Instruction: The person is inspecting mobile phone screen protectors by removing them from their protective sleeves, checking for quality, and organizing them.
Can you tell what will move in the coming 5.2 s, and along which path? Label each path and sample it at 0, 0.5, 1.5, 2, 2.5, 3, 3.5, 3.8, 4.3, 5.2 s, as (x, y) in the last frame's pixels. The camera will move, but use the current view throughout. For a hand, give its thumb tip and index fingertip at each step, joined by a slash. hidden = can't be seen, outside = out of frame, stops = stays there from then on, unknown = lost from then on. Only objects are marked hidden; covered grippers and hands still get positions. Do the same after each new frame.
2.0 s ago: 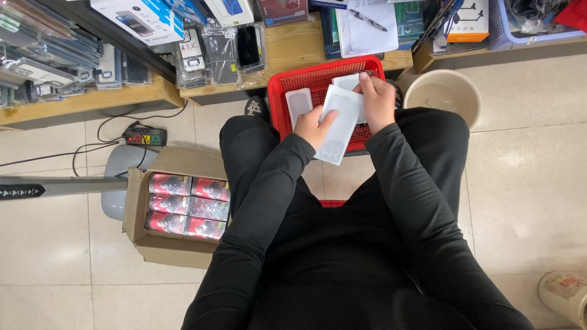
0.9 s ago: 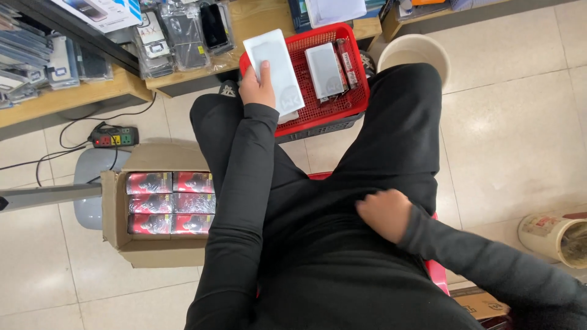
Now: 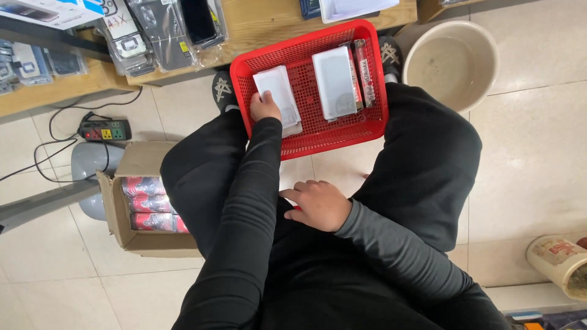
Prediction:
white screen protector sleeve: (335, 82) (335, 82) (335, 82) (335, 82) (327, 83) (308, 84) (285, 34) (222, 88) (225, 64) (230, 66)
black glass screen protector with eagle print: hidden hidden hidden hidden hidden hidden hidden hidden (253, 11) (233, 0)
left hand: (267, 91)/(260, 91) (294, 97)/(268, 78) (326, 95)/(314, 97) (315, 101)/(313, 103) (321, 102)/(316, 104) (296, 102)/(297, 102) (279, 67)/(279, 72) (207, 34)/(281, 26) (223, 51)/(293, 50) (213, 51)/(281, 44)
right hand: (286, 215)/(285, 197) (291, 210)/(292, 195) (296, 211)/(305, 204) (300, 203)/(301, 193) (299, 200)/(302, 190) (335, 147)/(329, 138) (306, 64)/(299, 77) (281, 120)/(283, 139) (282, 118)/(277, 119) (300, 96)/(302, 102)

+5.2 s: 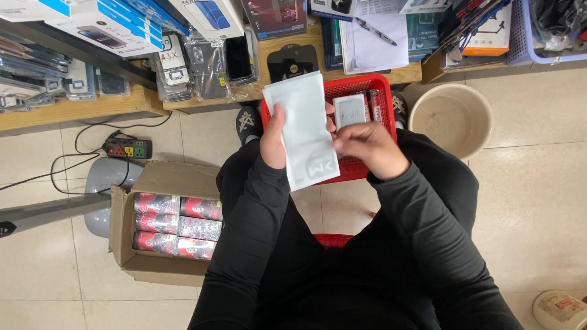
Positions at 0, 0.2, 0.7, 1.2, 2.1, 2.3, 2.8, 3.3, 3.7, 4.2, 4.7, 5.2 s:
white screen protector sleeve: (304, 131) (336, 155) (367, 191) (348, 178) (312, 151) (299, 147) (278, 138) (317, 155) (310, 144) (298, 141) (320, 151) (289, 137)
black glass screen protector with eagle print: (294, 68) (351, 100) (433, 101) (362, 150) (324, 139) (309, 131) (289, 122) (333, 148) (315, 131) (305, 126) (336, 147) (299, 122)
left hand: (272, 104)/(327, 103) (323, 122)/(368, 136) (365, 168)/(408, 163) (335, 138)/(357, 128) (300, 117)/(338, 112) (283, 108)/(326, 98) (259, 101)/(308, 100) (316, 122)/(352, 125) (290, 110)/(328, 107) (275, 100)/(320, 97) (317, 123)/(349, 119) (270, 99)/(315, 97)
right hand: (334, 143)/(335, 148) (388, 115)/(358, 94) (494, 63)/(460, 47) (386, 115)/(358, 100) (333, 162)/(319, 118) (316, 180)/(300, 140) (303, 203)/(280, 168) (351, 146)/(338, 101) (326, 180)/(311, 133) (304, 188)/(284, 157) (353, 143)/(337, 102) (303, 202)/(283, 164)

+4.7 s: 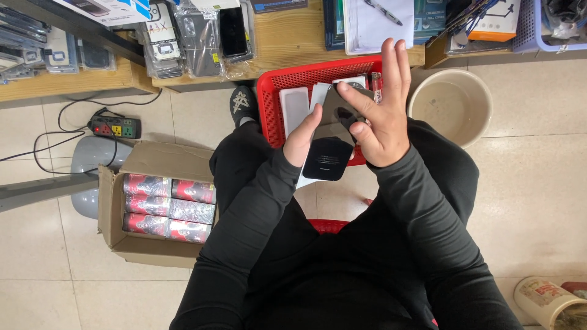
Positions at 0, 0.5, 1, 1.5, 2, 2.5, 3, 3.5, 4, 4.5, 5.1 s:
white screen protector sleeve: (318, 136) (286, 120) (305, 127) (323, 122) (309, 128) (317, 128) (286, 106) (263, 97) (272, 103) (268, 103) (305, 121)
black glass screen protector with eagle print: (336, 132) (298, 104) (319, 118) (339, 135) (326, 123) (329, 118) (288, 93) (257, 81) (272, 84) (270, 84) (326, 120)
left hand: (317, 105)/(351, 102) (267, 77)/(316, 77) (303, 101)/(330, 102) (317, 110)/(343, 94) (302, 102)/(348, 106) (305, 94)/(347, 93) (258, 76)/(299, 59) (223, 71)/(256, 45) (235, 73)/(273, 51) (233, 74)/(268, 53) (311, 101)/(318, 59)
right hand: (355, 128)/(340, 83) (300, 188)/(279, 148) (317, 156)/(299, 117) (350, 135)/(343, 86) (364, 123)/(358, 74) (367, 118)/(357, 66) (336, 133)/(314, 100) (331, 146)/(303, 125) (321, 153)/(306, 114) (323, 159)/(308, 116) (335, 198)/(307, 161)

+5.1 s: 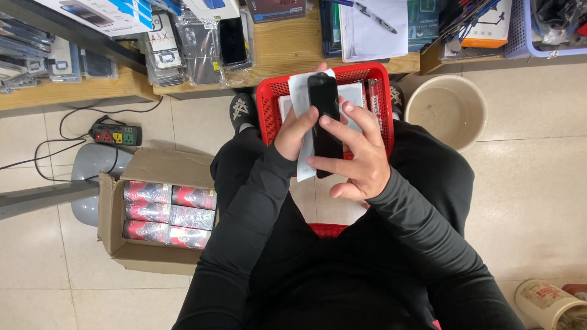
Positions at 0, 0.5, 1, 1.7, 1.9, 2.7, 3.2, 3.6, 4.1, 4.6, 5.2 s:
white screen protector sleeve: (305, 126) (336, 141) (289, 115) (328, 115) (318, 110) (320, 123) stops
black glass screen protector with eagle print: (326, 125) (348, 145) (305, 120) (339, 126) (352, 122) (369, 125) stops
left hand: (311, 107)/(317, 66) (355, 153)/(354, 96) (303, 101)/(298, 66) (357, 143)/(333, 76) (334, 114)/(319, 67) (332, 116)/(337, 92) stops
right hand: (336, 199)/(308, 164) (379, 150)/(351, 103) (327, 180)/(301, 151) (340, 121)/(342, 80) (376, 100)/(362, 66) (408, 92)/(363, 72) (405, 86)/(368, 60) (405, 91)/(367, 63) (408, 93)/(368, 66) (407, 89)/(366, 67) (405, 86)/(365, 64)

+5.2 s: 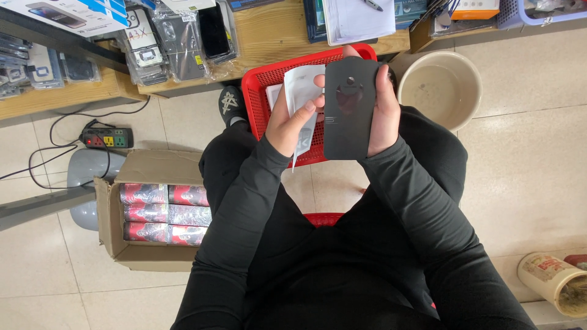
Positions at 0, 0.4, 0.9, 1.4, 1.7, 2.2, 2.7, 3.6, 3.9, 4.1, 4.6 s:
white screen protector sleeve: (305, 111) (305, 111) (305, 111) (318, 98) (319, 100) (303, 126) (303, 126) (289, 133) (292, 131) stops
black glass screen protector with eagle print: (350, 108) (351, 108) (351, 109) (336, 97) (333, 99) (312, 110) (312, 113) (297, 116) (299, 114) (300, 113) (302, 118)
left hand: (313, 100)/(317, 76) (313, 100)/(316, 76) (313, 100)/(316, 76) (338, 116)/(320, 70) (343, 113)/(325, 69) (281, 103)/(335, 103) (283, 106)/(335, 104) (264, 100)/(324, 104) (265, 100)/(327, 104) (267, 98)/(330, 104) (270, 103)/(332, 112)
right hand: (385, 67)/(343, 47) (386, 67)/(344, 48) (387, 71)/(341, 51) (349, 91)/(351, 45) (346, 89)/(349, 44) (346, 82)/(346, 66) (343, 93)/(340, 69) (348, 101)/(342, 70) (346, 100)/(339, 70) (345, 98)/(338, 69) (343, 100)/(335, 73)

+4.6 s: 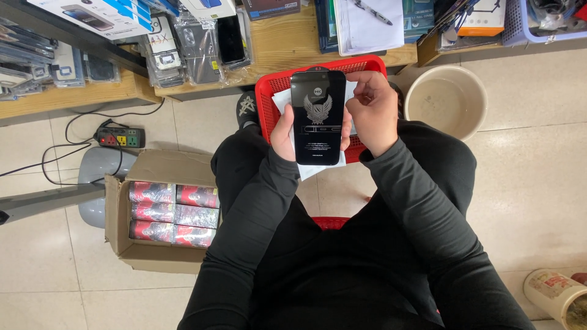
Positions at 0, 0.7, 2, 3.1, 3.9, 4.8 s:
white screen protector sleeve: (312, 129) (314, 127) (334, 107) (336, 116) (325, 113) (329, 116)
black glass screen protector with eagle print: (318, 116) (318, 112) (368, 102) (369, 98) (387, 76) (366, 89)
left hand: (288, 101)/(347, 112) (290, 97)/(347, 106) (336, 110)/(333, 106) (332, 115)/(331, 103) (335, 106)/(334, 102) (340, 114)/(340, 105)
right hand: (356, 104)/(349, 78) (357, 101)/(351, 77) (388, 81)/(386, 38) (384, 74)/(386, 37) (424, 56)/(416, 44) (381, 67)/(412, 45)

